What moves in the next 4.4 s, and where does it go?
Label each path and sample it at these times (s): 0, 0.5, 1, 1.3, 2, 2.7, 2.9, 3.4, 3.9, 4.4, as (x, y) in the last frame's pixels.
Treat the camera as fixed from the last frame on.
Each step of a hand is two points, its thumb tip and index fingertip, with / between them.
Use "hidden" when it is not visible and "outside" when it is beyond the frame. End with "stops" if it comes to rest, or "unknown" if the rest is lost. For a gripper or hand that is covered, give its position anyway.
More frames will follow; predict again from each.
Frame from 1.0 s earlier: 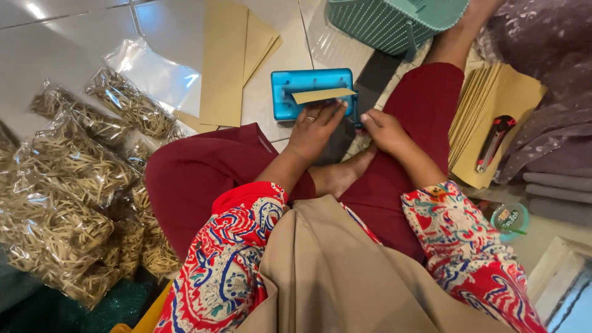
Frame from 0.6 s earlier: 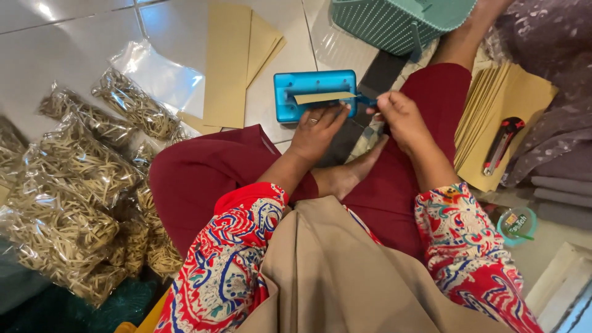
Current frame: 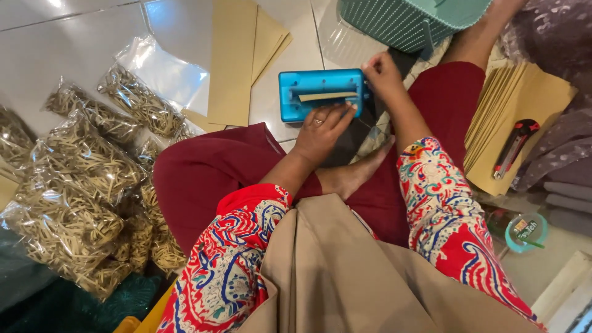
right hand: (363, 65)/(370, 65) (369, 117)/(371, 121) (390, 96)/(383, 96) (383, 57)/(388, 50) (369, 121)/(371, 122) (386, 68)/(388, 65) (377, 51)/(382, 53) (367, 69)/(371, 70) (380, 108)/(375, 114) (387, 59)/(391, 73)

